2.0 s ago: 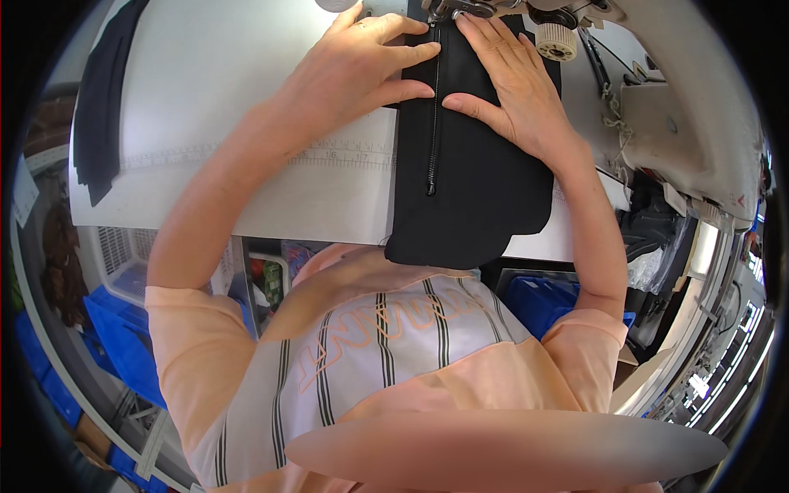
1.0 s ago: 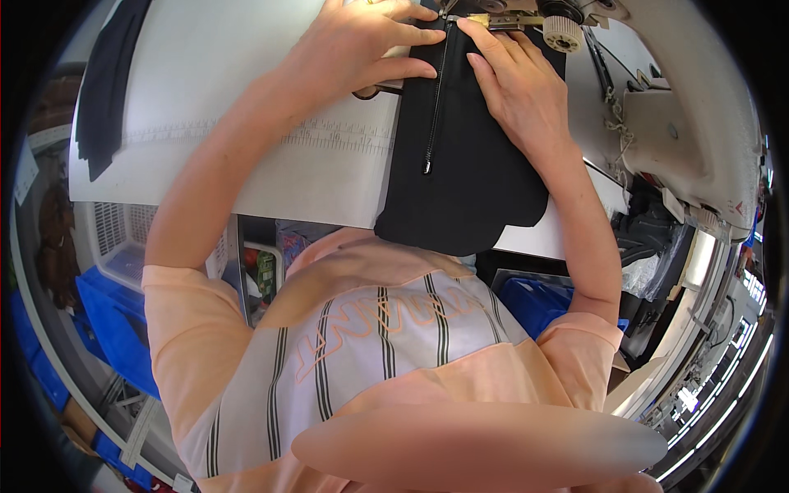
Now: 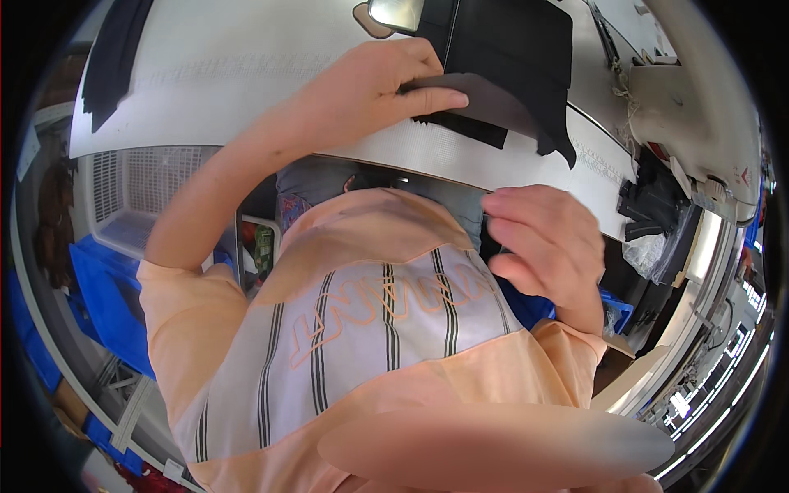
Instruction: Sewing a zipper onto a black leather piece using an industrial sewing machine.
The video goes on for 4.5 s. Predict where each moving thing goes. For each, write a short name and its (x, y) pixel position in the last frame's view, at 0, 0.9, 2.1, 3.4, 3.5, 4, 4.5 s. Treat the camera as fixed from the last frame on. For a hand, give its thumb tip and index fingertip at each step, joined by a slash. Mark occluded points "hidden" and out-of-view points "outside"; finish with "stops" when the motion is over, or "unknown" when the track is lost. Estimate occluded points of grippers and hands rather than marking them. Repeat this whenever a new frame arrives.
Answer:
black leather piece with zipper: (499, 43) (488, 44) (487, 49) (495, 9) (495, 3) outside (487, 4)
left hand: (457, 105)/(434, 89) (392, 153)/(434, 122) (416, 62)/(422, 32) (439, 28)/(444, 6) (433, 27)/(438, 8) (430, 36)/(442, 14) (436, 26)/(442, 3)
right hand: (468, 257)/(496, 218) (496, 125)/(490, 86) (454, 153)/(428, 118) (463, 103)/(446, 62) (463, 97)/(447, 55) (475, 58)/(458, 24) outside

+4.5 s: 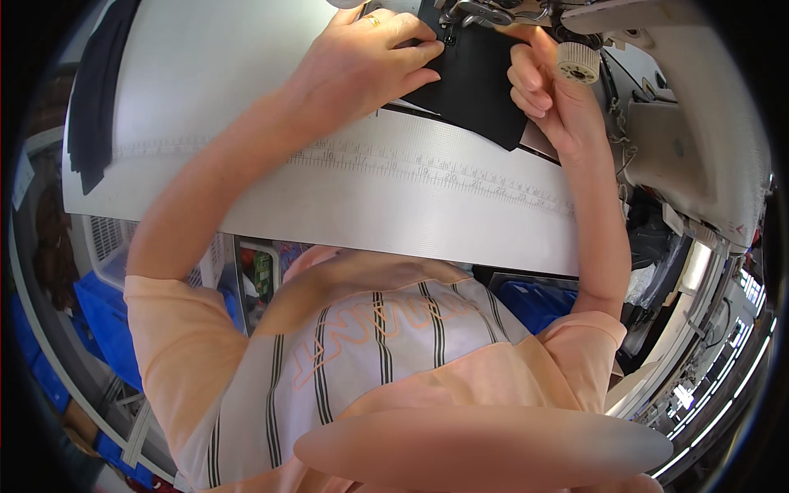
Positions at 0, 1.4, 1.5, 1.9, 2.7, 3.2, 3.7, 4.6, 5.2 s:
black leather piece with zipper: (478, 52) (491, 46) (493, 46) (510, 47) (501, 111) (500, 115) (505, 108) (506, 117) (506, 115)
left hand: (422, 80)/(429, 52) (419, 61)/(432, 34) (420, 56)/(436, 34) (402, 41)/(427, 25) (419, 87)/(438, 46) (419, 88)/(438, 46) (422, 92)/(436, 48) (422, 99)/(433, 51) (418, 94)/(430, 46)
right hand: (533, 29)/(495, 34) (535, 62)/(541, 34) (558, 33)/(564, 19) (585, 28)/(589, 19) (496, 82)/(494, 68) (473, 34)/(483, 47) (768, 235)/(768, 230) (754, 245)/(748, 232) (744, 250)/(746, 230)

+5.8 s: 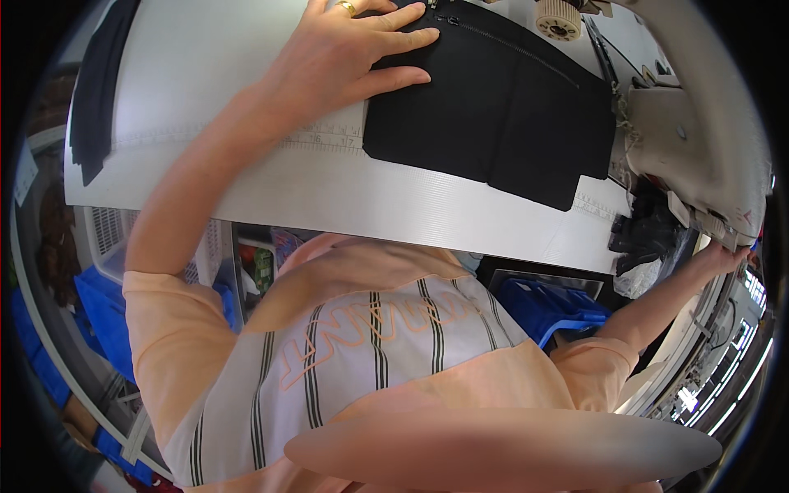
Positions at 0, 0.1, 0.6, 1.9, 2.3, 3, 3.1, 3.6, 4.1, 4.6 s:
black leather piece with zipper: (502, 99) (505, 98) (505, 95) (505, 87) (502, 88) (497, 89) (498, 89) (412, 137) (427, 264) (441, 253)
metal thread snips: (602, 55) (602, 55) (602, 55) (602, 55) (602, 55) (602, 55) (602, 55) (602, 55) (602, 55) (554, 51)
right hand: (748, 242)/(751, 224) (744, 244)/(746, 224) (764, 213)/(762, 213) (761, 226)/(754, 219) (757, 227)/(749, 219) (533, 127)/(556, 89) (499, 67)/(524, 34) (445, 121)/(458, 125) (471, 285)/(492, 288) (555, 71)/(561, 75)

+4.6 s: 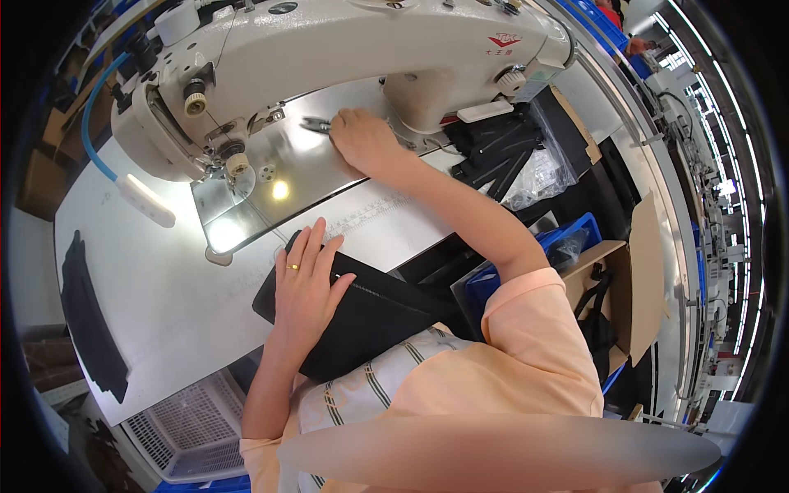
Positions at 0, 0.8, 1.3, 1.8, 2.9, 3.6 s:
black leather piece with zipper: (357, 308) (343, 316) (341, 323) (269, 248) (266, 258) (166, 401)
metal thread snips: (323, 126) (282, 239) (351, 143) (351, 143) (351, 143) hidden
left hand: (345, 276)/(334, 246) (358, 306)/(355, 271) (330, 291)/(309, 270) (194, 255)/(192, 242) (197, 269)/(193, 254) (158, 424)/(154, 414)
right hand: (338, 134)/(345, 132) (306, 237)/(286, 218) (355, 206)/(338, 166) (314, 165)/(308, 159) (297, 184)/(296, 180) (281, 187)/(275, 187)

